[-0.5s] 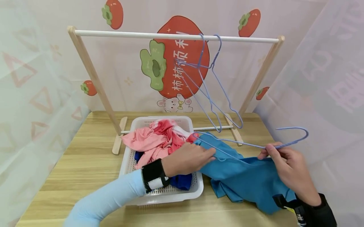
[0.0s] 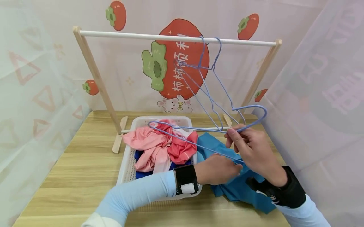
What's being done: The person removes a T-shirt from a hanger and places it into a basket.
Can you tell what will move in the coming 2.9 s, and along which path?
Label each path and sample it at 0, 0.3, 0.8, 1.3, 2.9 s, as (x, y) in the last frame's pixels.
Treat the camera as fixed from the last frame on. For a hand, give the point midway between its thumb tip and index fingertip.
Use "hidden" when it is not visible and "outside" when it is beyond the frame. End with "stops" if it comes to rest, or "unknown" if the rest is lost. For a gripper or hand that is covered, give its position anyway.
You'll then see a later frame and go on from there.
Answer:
teal T-shirt: (238, 182) (231, 185) (233, 175) (233, 169) (233, 169)
blue wire hanger: (224, 134) (205, 129) (215, 131) (265, 148) (233, 72)
left hand: (233, 174) (236, 174) (225, 173) (147, 120) (106, 90)
right hand: (227, 137) (209, 133) (217, 132) (270, 150) (235, 68)

